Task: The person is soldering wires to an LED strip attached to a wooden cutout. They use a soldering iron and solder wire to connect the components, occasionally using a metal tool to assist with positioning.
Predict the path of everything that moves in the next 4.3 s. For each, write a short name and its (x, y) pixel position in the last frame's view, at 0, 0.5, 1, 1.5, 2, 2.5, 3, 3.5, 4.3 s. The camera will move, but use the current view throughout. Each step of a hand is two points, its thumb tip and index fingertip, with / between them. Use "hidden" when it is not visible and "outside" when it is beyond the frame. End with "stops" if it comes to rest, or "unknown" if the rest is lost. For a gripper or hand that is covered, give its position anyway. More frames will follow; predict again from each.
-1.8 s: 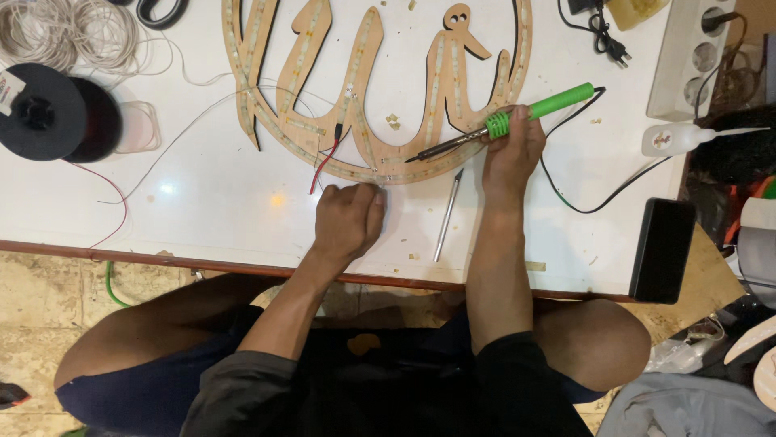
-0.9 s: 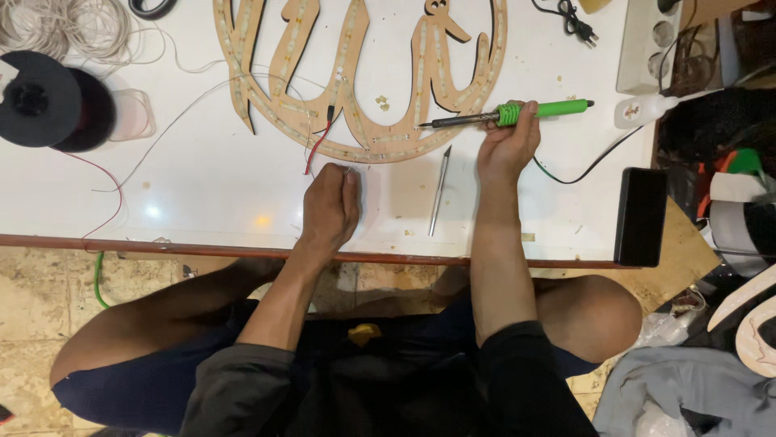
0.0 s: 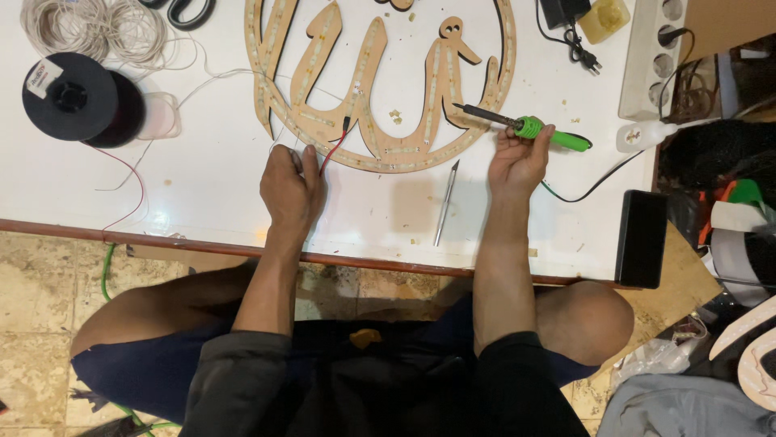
round wooden cutout with LED strips: (380, 55) (380, 55) (380, 55) (380, 55) (381, 49) (394, 50) (397, 47) (394, 49) (408, 45)
thin silver solder wire: (211, 78) (214, 73) (227, 63) (283, 75) (306, 55) (310, 7) (311, 13) (306, 13) outside
left hand: (305, 149)/(298, 166) (271, 118)/(261, 123) (295, 118)/(292, 116) (399, 178)/(400, 142) (402, 172)/(406, 136) (346, 143)/(359, 127) (394, 151)/(375, 89) (377, 154)/(381, 112) (318, 96)/(322, 65)
right hand: (553, 129)/(532, 123) (551, 123)/(533, 115) (558, 121)/(540, 111) (557, 123)/(541, 112) (557, 122)/(541, 110) (562, 124)/(546, 110) (559, 121)/(543, 108) stops

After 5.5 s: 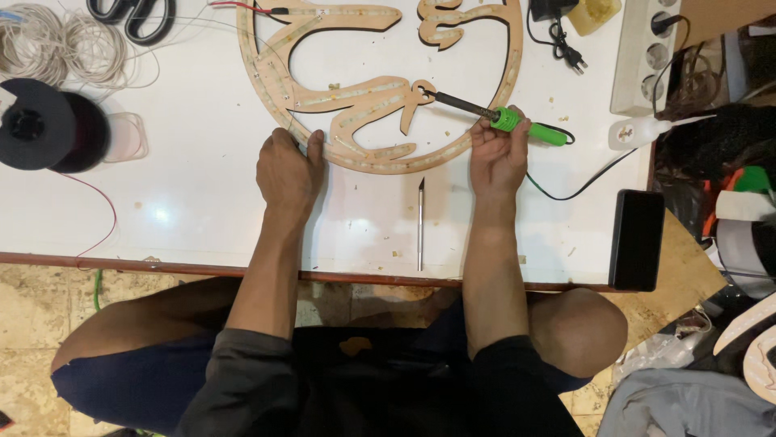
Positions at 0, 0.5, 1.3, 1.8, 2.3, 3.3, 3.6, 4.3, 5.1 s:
green soldering iron: (504, 120) (496, 122) (517, 121) (511, 120) (628, 125) (519, 171) (520, 171) (519, 169) (535, 176)
thin silver solder wire: (230, 27) (233, 20) (229, 12) (230, 17) (262, 65) (264, 69) (268, 68) (263, 67) (247, 65)
left hand: (315, 133)/(295, 150) (309, 116)/(290, 130) (296, 126)/(272, 125) (293, 140)/(278, 143) (348, 183)/(329, 194) (347, 184)/(332, 194) (348, 185)/(331, 194) (346, 185)/(328, 189) (298, 183)/(298, 190)
right hand: (529, 121)/(512, 109) (519, 122)/(505, 110) (541, 127)/(526, 112) (530, 125)/(522, 110) (630, 137)/(647, 123) (509, 226)/(504, 188) (505, 276)/(535, 231) (500, 198)/(515, 213) (525, 192)/(555, 186)

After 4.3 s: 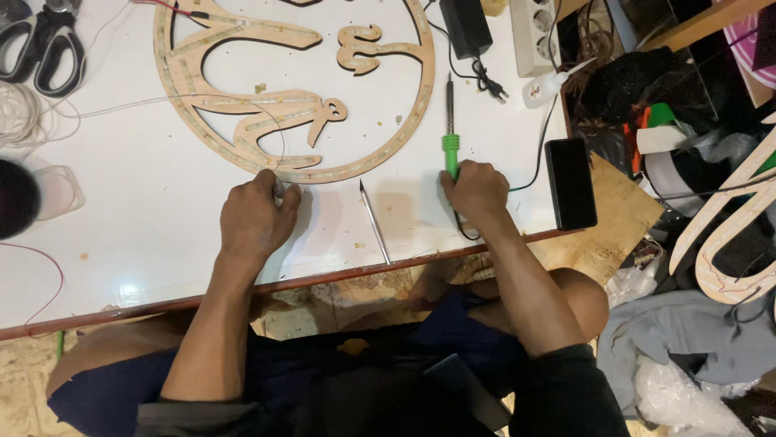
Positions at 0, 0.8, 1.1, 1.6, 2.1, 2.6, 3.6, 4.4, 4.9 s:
green soldering iron: (451, 144) (463, 146) (462, 144) (466, 132) (451, 146) stops
round wooden cutout with LED strips: (292, 61) (292, 61) (292, 61) (292, 61) (292, 61) (292, 61) (292, 61) (279, 73) (280, 67)
thin silver solder wire: (184, 96) (170, 98) (154, 97) (159, 97) (168, 97) (170, 97) (169, 93) (155, 73) (154, 67)
left hand: (293, 192)/(277, 201) (246, 201)/(249, 209) (210, 200)/(215, 210) (223, 203)/(226, 213) (234, 198)/(237, 209) (236, 196)/(239, 207) (222, 188)/(230, 198) (220, 176)/(227, 186) (243, 183)/(233, 182)
right hand: (442, 176)/(459, 187) (459, 163)/(483, 151) (400, 176)/(415, 156) (422, 155)/(443, 138) (447, 176)/(458, 170) (448, 176)/(464, 167) (359, 163)/(350, 153) (306, 192)/(295, 182) (449, 74)/(460, 46)

